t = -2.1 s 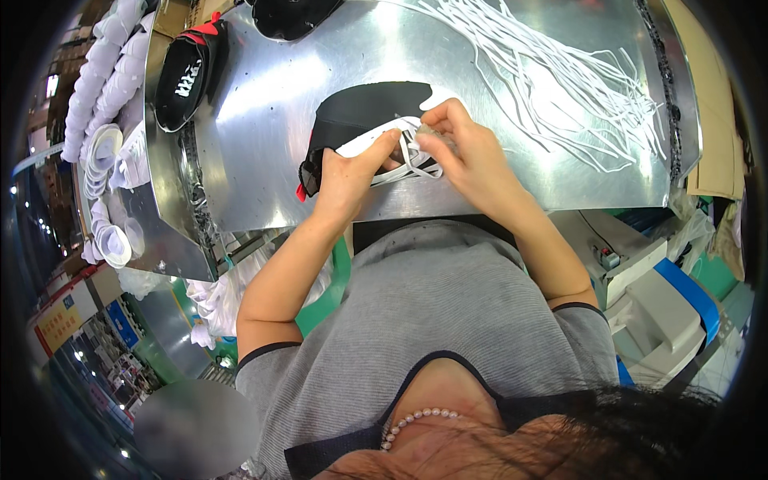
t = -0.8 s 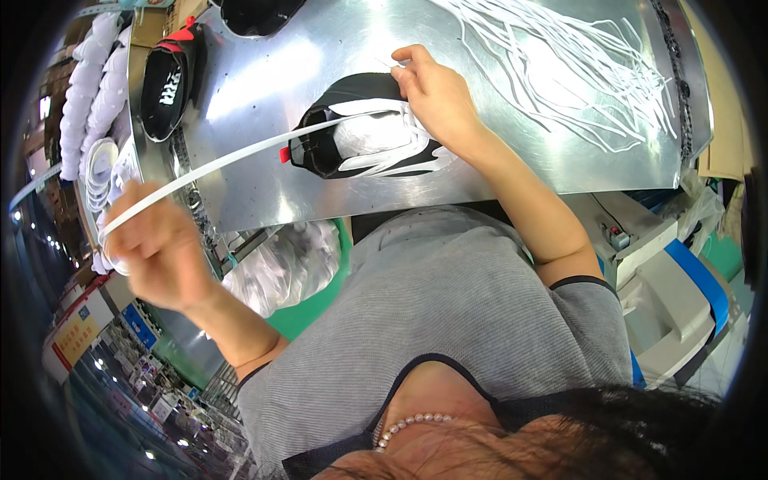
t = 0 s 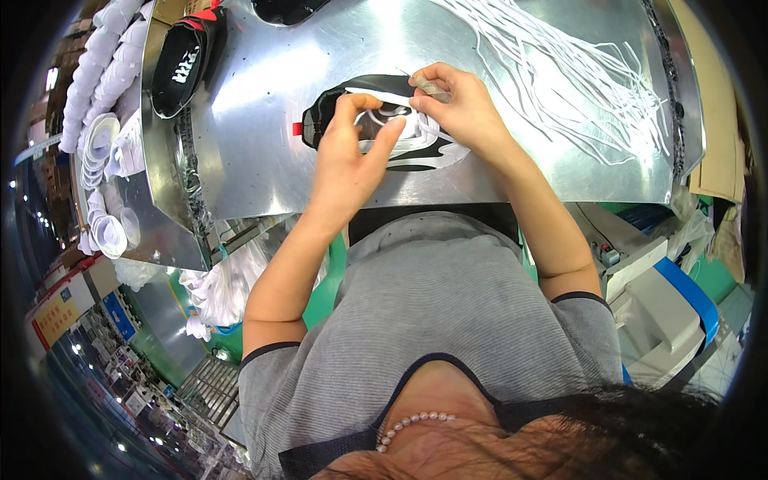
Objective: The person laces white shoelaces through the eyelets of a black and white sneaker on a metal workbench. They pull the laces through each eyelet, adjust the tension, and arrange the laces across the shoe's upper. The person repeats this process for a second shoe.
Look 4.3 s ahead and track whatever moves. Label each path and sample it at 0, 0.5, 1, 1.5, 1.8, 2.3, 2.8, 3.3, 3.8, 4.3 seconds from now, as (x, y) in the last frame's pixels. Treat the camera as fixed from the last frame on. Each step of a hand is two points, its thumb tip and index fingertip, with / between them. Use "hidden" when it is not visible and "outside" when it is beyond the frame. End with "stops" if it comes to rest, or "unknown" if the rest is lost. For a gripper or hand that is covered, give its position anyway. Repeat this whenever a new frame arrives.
black and white sneaker upper with red heel tab: (379, 122) (379, 120) (382, 121) (392, 113) (396, 111) (397, 114) (399, 109) (402, 109) (400, 119) (405, 135)
white shoelace: (408, 126) (403, 122) (420, 145) (414, 120) (423, 117) (421, 113) (431, 108) (434, 108) (436, 132) (430, 136)
lacing awl with wrapped handle: (428, 86) (417, 86) (440, 89) (442, 141) (449, 135) (451, 107) (452, 146) (450, 143) (501, 119) (510, 48)
left hand: (402, 126)/(375, 104) (403, 129)/(396, 74) (399, 226)/(410, 188) (394, 143)/(385, 134) (400, 143)/(393, 134) (413, 148)/(402, 129) (420, 136)/(403, 128) (419, 143)/(411, 128) (409, 160)/(410, 155) (406, 173)/(403, 163)
right hand: (414, 100)/(416, 85) (411, 98)/(418, 86) (424, 95)/(420, 81) (422, 147)/(430, 142) (423, 148)/(431, 151) (426, 110)/(431, 107) (449, 152)/(455, 145) (447, 147)/(454, 144) (488, 132)/(486, 114) (472, 57)/(466, 38)

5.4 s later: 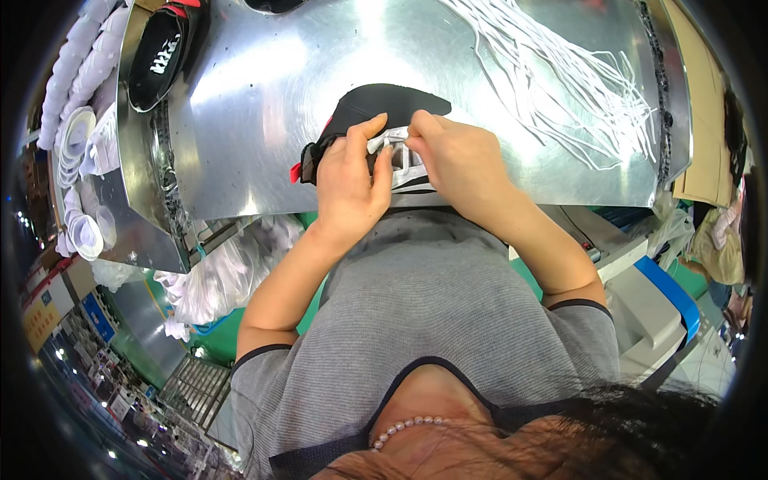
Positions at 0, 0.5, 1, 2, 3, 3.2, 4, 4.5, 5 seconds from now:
black and white sneaker upper with red heel tab: (379, 134) (384, 130) (389, 132) (399, 127) (408, 99) (398, 112) (401, 110) (400, 117) (392, 127)
white shoelace: (403, 154) (397, 172) (408, 145) (414, 135) (437, 121) (429, 122) (432, 112) (428, 126) (414, 152)
lacing awl with wrapped handle: (406, 136) (421, 114) (435, 93) (439, 122) (459, 163) (459, 145) (452, 155) (428, 140) (404, 126)
left hand: (385, 151)/(381, 119) (376, 147)/(382, 117) (370, 141)/(370, 113) (417, 160)/(401, 135) (414, 137)/(414, 120) (407, 135)/(409, 122) (418, 142)/(405, 127) (420, 150)/(414, 145) (400, 155)/(404, 154)
right hand: (412, 142)/(423, 139) (390, 145)/(396, 137) (434, 104)/(439, 95) (435, 127)/(436, 118) (429, 177)/(430, 176) (435, 156)/(433, 147) (452, 157)/(461, 152) (428, 147)/(438, 140) (428, 148)/(428, 134)

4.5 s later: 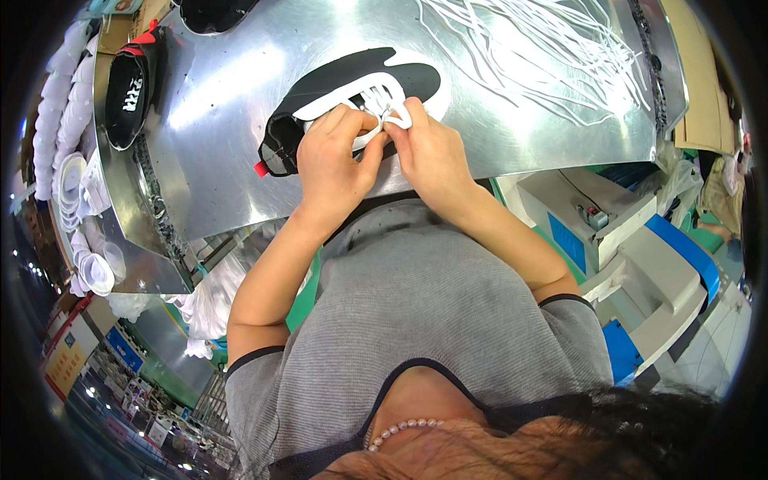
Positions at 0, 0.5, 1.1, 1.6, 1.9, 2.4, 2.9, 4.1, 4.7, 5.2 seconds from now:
black and white sneaker upper with red heel tab: (353, 104) (346, 117) (368, 112) (350, 129) (351, 133) (353, 127) (357, 126) (362, 116) (358, 115) (371, 101)
white shoelace: (386, 108) (373, 138) (403, 104) (381, 135) (385, 138) (384, 139) (384, 141) (390, 119) (379, 125) (383, 106)
lacing awl with wrapped handle: (386, 123) (357, 113) (501, 8) (386, 94) (404, 100) (387, 121) (381, 115) (415, 75) (389, 120) (400, 147)
left hand: (381, 135)/(372, 131) (360, 144)/(362, 142) (381, 148)/(378, 130) (368, 123)/(345, 100) (372, 127)/(349, 101) (367, 131)/(349, 99) (372, 131)/(353, 92) (368, 118)/(352, 75) (374, 127)/(363, 85) (356, 91)/(345, 65)
right hand: (391, 130)/(400, 121) (387, 131)/(383, 116) (473, 19)/outside (370, 108)/(367, 100) (384, 114)/(387, 103) (397, 128)/(409, 126) (400, 126)/(398, 121) (409, 91)/(412, 75) (395, 122)/(379, 112) (394, 158)/(382, 149)

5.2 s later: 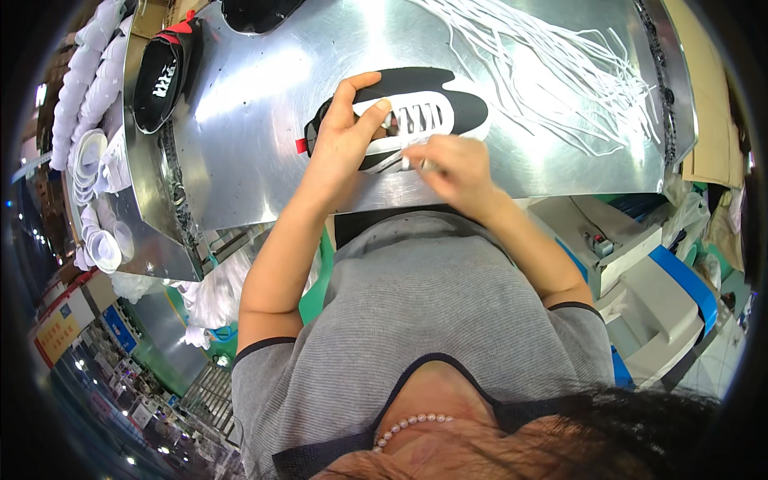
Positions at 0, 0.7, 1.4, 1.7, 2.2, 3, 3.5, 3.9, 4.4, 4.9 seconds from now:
black and white sneaker upper with red heel tab: (400, 119) (392, 122) (392, 121) (394, 119) (398, 123) (378, 140) (353, 157) (181, 107) (188, 59) (174, 60)
black sneaker upper with white stripes: (259, 13) (259, 13) (259, 13) (259, 13) (259, 13) (259, 13) (259, 13) (259, 13) (259, 13) outside
white shoelace: (410, 125) (406, 130) (411, 125) (411, 121) (416, 125) (395, 141) (370, 160) (254, 95) (185, 64) (173, 64)
white shoelace: hidden hidden hidden hidden hidden hidden hidden hidden (393, 20) (386, 148)
lacing awl with wrapped handle: (422, 164) (433, 149) (434, 151) (430, 154) (467, 141) (417, 150) (405, 168) (385, 51) (398, 14) (428, 98)
left hand: (387, 108)/(378, 81) (385, 148)/(381, 135) (401, 148)/(389, 135) (402, 152)/(391, 136) (410, 160)/(405, 142) (386, 167)/(381, 144) (338, 184)/(334, 157) (209, 121)/(201, 114) (234, 21)/(210, 24) (213, 31)/(201, 34)
right hand: (416, 174)/(406, 165) (410, 152)/(416, 154) (426, 159)/(434, 155) (429, 159)/(437, 156) (444, 159)/(448, 142) (425, 159)/(418, 149) (399, 181)/(397, 169) (370, 64)/(365, 54) (376, 25)/(387, 19) (411, 118)/(398, 113)

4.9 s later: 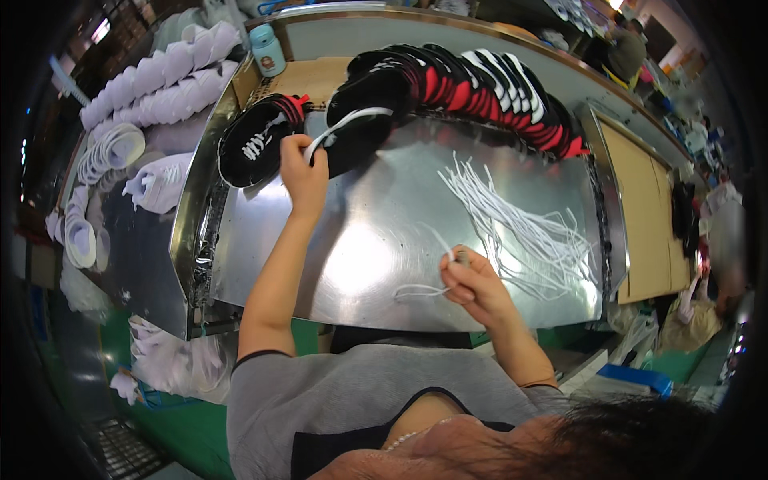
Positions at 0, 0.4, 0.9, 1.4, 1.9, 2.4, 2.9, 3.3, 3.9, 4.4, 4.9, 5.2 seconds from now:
black sneaker upper with white stripes: (354, 138) (380, 240) (369, 260) (393, 251) (391, 255) (391, 254) (375, 262) (376, 246) (378, 216) (390, 253) (393, 253) (397, 253)
white shoelace: (432, 282) (433, 325) (414, 321) (427, 320) (424, 310) (426, 312) (417, 321) (421, 313) (389, 257) (430, 283) (422, 267) (421, 260)
lacing awl with wrapped handle: (462, 258) (476, 291) (420, 249) (426, 266) (427, 267) (430, 268) (439, 244) (445, 227) (408, 285) (453, 267) (438, 227) (438, 279)
left hand: (318, 148)/(309, 144) (409, 263)/(407, 245) (387, 231)/(389, 249) (404, 252)/(408, 254) (404, 257)/(408, 255) (406, 258)/(409, 253) (398, 269)/(395, 267) (385, 247)/(378, 247) (370, 241)/(365, 228) (395, 277)/(390, 264) (413, 264)/(397, 265) (413, 260)/(396, 263)
right hand: (451, 267)/(443, 264) (459, 294)/(454, 294) (405, 249)/(400, 252) (409, 268)/(408, 273) (423, 270)/(426, 265) (426, 268)/(427, 268) (413, 263)/(419, 260) (420, 235)/(429, 216) (395, 294)/(399, 294) (432, 274)/(431, 273) (424, 231)/(426, 225) (429, 277)/(433, 275)

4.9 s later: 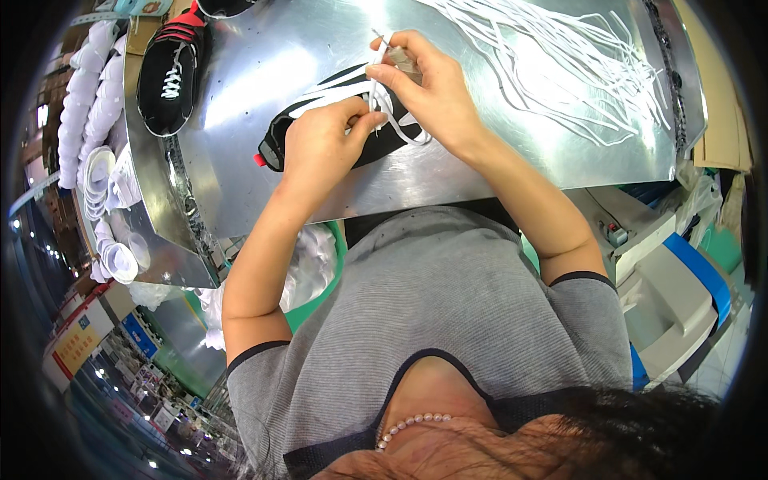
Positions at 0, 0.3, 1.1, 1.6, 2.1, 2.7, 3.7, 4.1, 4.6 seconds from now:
black sneaker upper with white stripes: (342, 116) (350, 114) (355, 119) (346, 121) (356, 130) (370, 110) (352, 100) (357, 114) (352, 121)
white shoelace: (394, 120) (392, 109) (391, 98) (410, 171) (410, 182) (301, 122) (392, 107) (396, 140) (394, 143)
lacing awl with wrapped handle: (398, 55) (428, 130) (439, 104) (446, 87) (455, 98) (478, 87) (442, 77) (415, 102) (411, 115)
left hand: (383, 117)/(366, 124) (384, 111)/(365, 121) (375, 136)/(376, 122) (363, 150)/(370, 145) (366, 144)/(370, 141) (186, 149)/(184, 150) (358, 97)/(355, 111) (379, 111)/(381, 111) (381, 117)/(381, 119)
right hand: (375, 69)/(382, 58) (410, 131)/(419, 125) (418, 134)/(416, 123) (409, 113)/(428, 72) (410, 113)/(434, 87) (441, 96)/(453, 74) (407, 84)/(403, 77) (394, 116)/(403, 89) (413, 121)/(422, 119)

